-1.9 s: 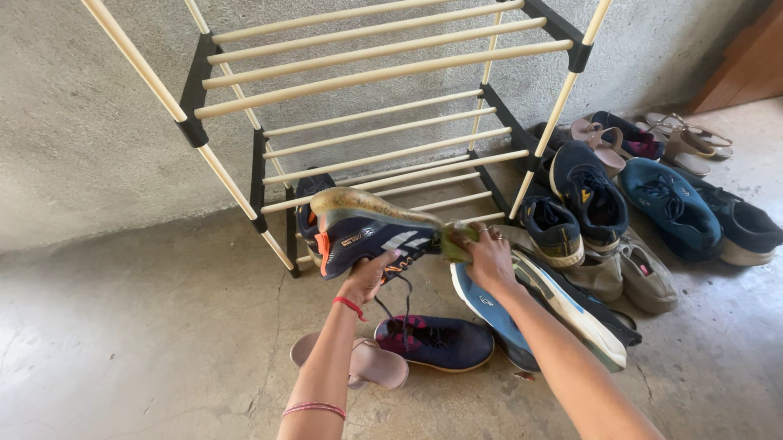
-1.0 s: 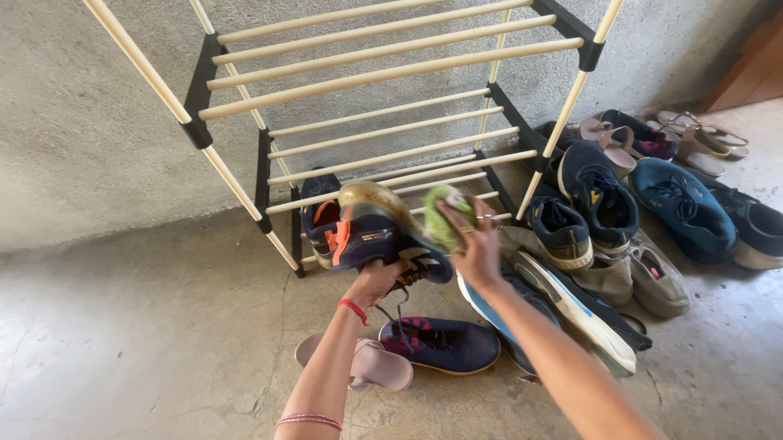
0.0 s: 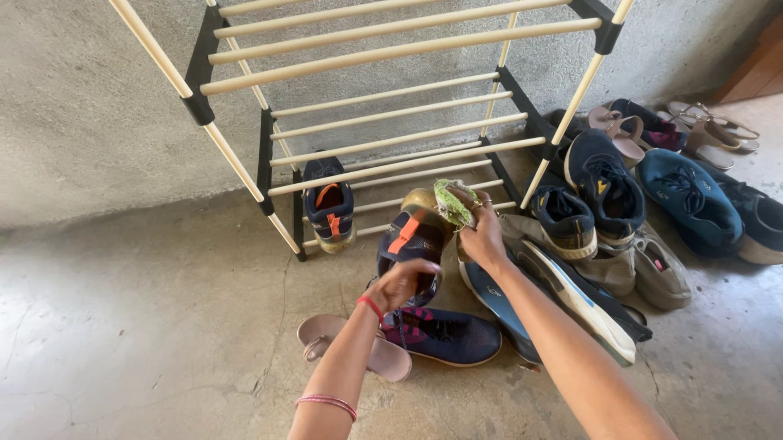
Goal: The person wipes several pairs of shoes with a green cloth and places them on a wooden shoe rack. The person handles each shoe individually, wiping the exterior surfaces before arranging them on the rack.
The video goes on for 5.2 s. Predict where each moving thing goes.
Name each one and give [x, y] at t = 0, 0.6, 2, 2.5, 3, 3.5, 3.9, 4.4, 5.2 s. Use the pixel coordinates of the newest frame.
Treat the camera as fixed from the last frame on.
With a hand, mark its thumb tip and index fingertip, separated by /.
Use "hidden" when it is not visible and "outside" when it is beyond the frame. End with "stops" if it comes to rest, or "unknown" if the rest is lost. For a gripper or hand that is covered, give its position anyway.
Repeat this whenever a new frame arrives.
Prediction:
navy sneaker with orange heel tab: [414, 242] [403, 252] [418, 260] [417, 272] [424, 289] [414, 243] [387, 238] [419, 256] [443, 286]
green cloth: [454, 203] [410, 219] [454, 228] [447, 250] [451, 276] [431, 230] [440, 279] [474, 232] [470, 274]
left hand: [433, 267]/[433, 267] [375, 215]/[397, 218] [405, 220]/[426, 227] [411, 313]/[420, 281] [461, 325]/[455, 322] [432, 277]/[430, 264] [405, 279]/[404, 254] [425, 310]/[427, 280] [442, 280]/[448, 289]
right hand: [465, 221]/[450, 191] [412, 252]/[390, 222] [456, 245]/[444, 231] [463, 272]/[447, 248] [459, 289]/[452, 265] [453, 258]/[434, 221] [462, 292]/[429, 290] [486, 260]/[464, 222] [482, 293]/[459, 266]

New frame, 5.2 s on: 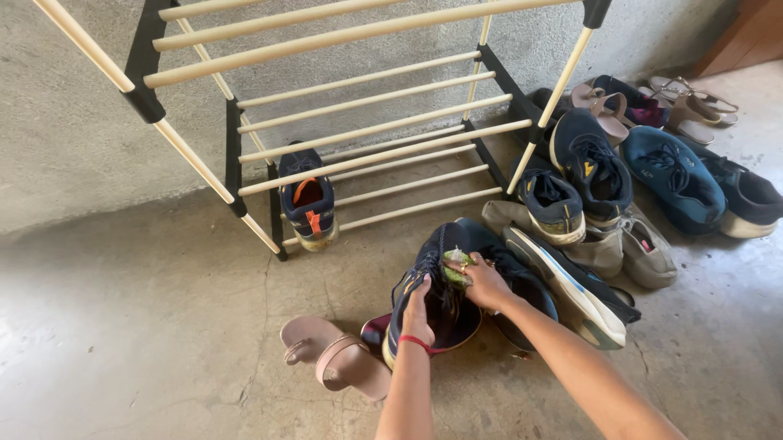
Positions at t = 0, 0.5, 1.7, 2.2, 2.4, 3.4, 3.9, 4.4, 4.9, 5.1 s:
navy sneaker with orange heel tab: [428, 281] [419, 276] [401, 250] [402, 246] [405, 244] [363, 187] [356, 172] [350, 169] [346, 169] [345, 180]
green cloth: [456, 266] [445, 265] [512, 228] [506, 284] stops
left hand: [428, 276]/[433, 284] [435, 259]/[428, 277] [406, 249]/[404, 242] [387, 232]/[403, 227] [398, 229]/[414, 229] [347, 203]/[335, 196] [349, 186]/[328, 168] [339, 180]/[324, 167] [339, 178]/[319, 159] [361, 200]/[346, 174]
right hand: [469, 288]/[445, 260] [456, 288]/[442, 267] [516, 255]/[508, 240] [421, 280]/[426, 257] [419, 275]/[432, 256] [387, 188]/[388, 176] [377, 167]/[383, 166] [363, 172]/[364, 160] [371, 170]/[376, 152] [376, 194]/[378, 169]

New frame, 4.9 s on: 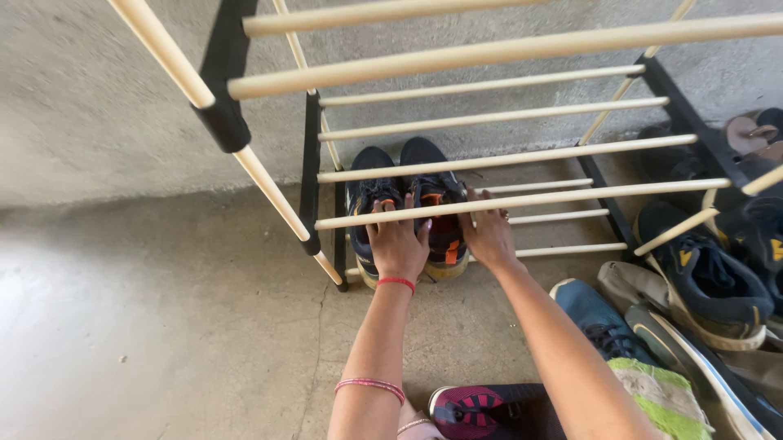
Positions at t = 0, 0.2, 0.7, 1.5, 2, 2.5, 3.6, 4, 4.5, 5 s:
green cloth: [658, 398] [658, 398] [658, 398] [634, 432] [684, 333] outside outside outside outside [623, 361]
navy sneaker with yellow logo: [759, 238] [759, 238] [759, 238] [759, 238] [759, 238] [759, 238] [722, 236] outside [776, 336] [540, 388]
left hand: [427, 223]/[405, 195] [456, 262]/[440, 224] [555, 319]/[548, 258] [666, 307]/[669, 256] [679, 295]/[653, 247] outside [713, 258]/[712, 258] outside/[771, 268] [782, 356]/[758, 333] [548, 410]/[539, 380]
right hand: [464, 213]/[473, 189] [475, 254]/[480, 220] [596, 307]/[587, 281] outside/[617, 357] [713, 342]/[719, 317] outside [777, 340]/outside outside outside [634, 361]/[655, 323]

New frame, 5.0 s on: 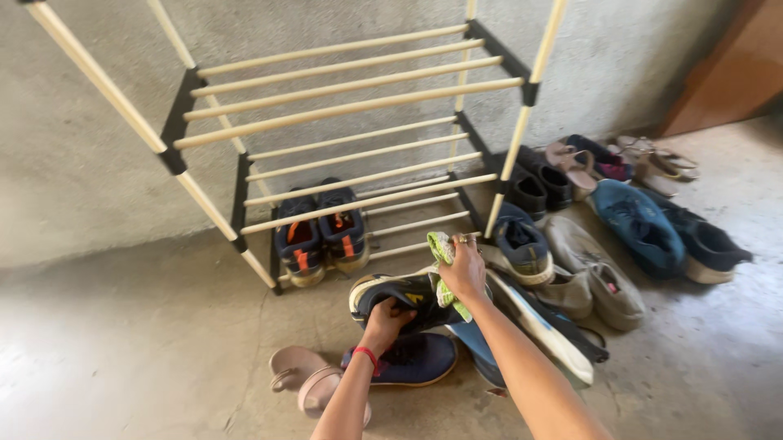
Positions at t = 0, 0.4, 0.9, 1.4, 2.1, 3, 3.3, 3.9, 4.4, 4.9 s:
green cloth: [445, 269] [419, 288] [415, 295] [410, 241] [483, 216] [392, 231] [457, 220] [452, 219] [408, 226] [395, 231]
navy sneaker with yellow logo: [407, 301] [391, 315] [396, 319] [378, 280] [364, 237] [371, 243] [377, 247] [375, 250] [375, 248] [364, 249]
left hand: [413, 313]/[411, 299] [390, 329]/[389, 315] [369, 289]/[395, 299] [379, 261]/[391, 264] [344, 238]/[353, 230] [323, 235]/[361, 235] [328, 237]/[361, 238] [318, 244]/[355, 241] [318, 244]/[356, 234] [307, 244]/[345, 232]
right hand: [444, 263]/[453, 239] [408, 310]/[398, 280] [405, 313]/[393, 290] [418, 261]/[405, 236] [476, 235]/[471, 204] [402, 255]/[380, 236] [453, 246]/[447, 223] [450, 247]/[440, 225] [412, 255]/[393, 224] [407, 266]/[388, 235]

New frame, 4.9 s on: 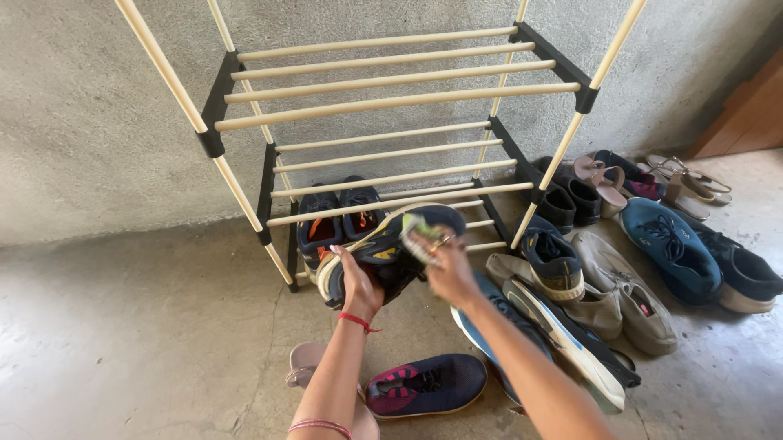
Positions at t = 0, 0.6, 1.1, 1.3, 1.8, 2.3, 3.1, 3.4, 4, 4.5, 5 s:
green cloth: [425, 237] [484, 250] [484, 280] [491, 215] [431, 236] [445, 232] [461, 265] [446, 285] [449, 316] [477, 299] [465, 277]
navy sneaker with yellow logo: [389, 254] [399, 263] [422, 266] [429, 257] [421, 258] [412, 249] [410, 252] [408, 255] [410, 337] [420, 327] [421, 314]
left hand: [333, 244]/[370, 235] [332, 261]/[371, 261] [436, 300]/[423, 280] [410, 259]/[430, 277] [383, 246]/[420, 249] [373, 245]/[414, 239] [377, 247]/[416, 237] [382, 252]/[425, 241] [409, 291]/[439, 305] [473, 339]/[433, 321] [449, 308]/[428, 321]
right hand: [435, 274]/[417, 241] [485, 264]/[484, 241] [489, 258]/[493, 235] [494, 238]/[502, 201] [439, 264]/[416, 253] [452, 256]/[463, 208] [467, 280]/[462, 252] [453, 300]/[438, 274] [451, 312]/[442, 291] [480, 295]/[479, 274] [470, 276]/[469, 255]

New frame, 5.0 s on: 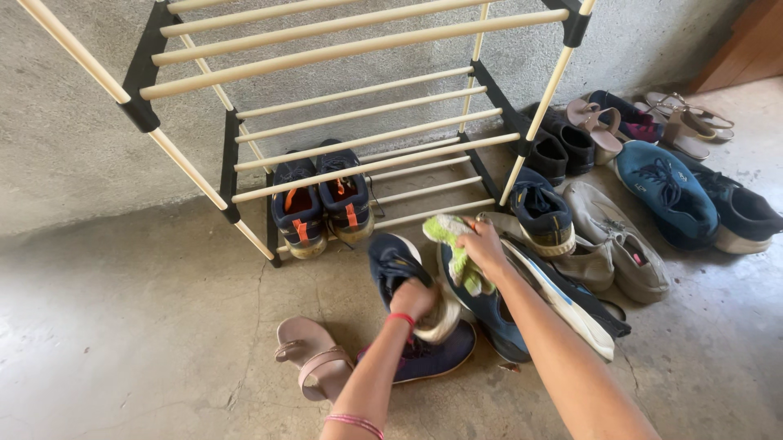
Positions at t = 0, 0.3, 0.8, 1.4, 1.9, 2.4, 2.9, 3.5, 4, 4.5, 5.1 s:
green cloth: [455, 246] [435, 246] [412, 233] [424, 211] [430, 273] [409, 252] [435, 256] [449, 267] [419, 259] [470, 202] [457, 248]
navy sneaker with yellow logo: [411, 286] [429, 281] [403, 266] [401, 228] [383, 224] [379, 216] [396, 227] [373, 315] [382, 299] [410, 272] [382, 241]
left hand: [440, 278]/[419, 292] [413, 250]/[419, 264] [370, 231]/[400, 218] [360, 209]/[391, 193] [338, 225]/[356, 199] [343, 217]/[357, 188] [360, 218]/[380, 209] [364, 316]/[369, 320] [365, 272]/[354, 289] [364, 250]/[372, 270] [336, 255]/[357, 247]
right hand: [460, 244]/[459, 221] [417, 243]/[420, 236] [425, 262]/[397, 238] [428, 237]/[414, 198] [427, 293]/[417, 269] [416, 261]/[401, 234] [438, 264]/[427, 243] [449, 259]/[458, 243] [423, 253]/[411, 238] [465, 208]/[450, 200] [458, 255]/[450, 247]

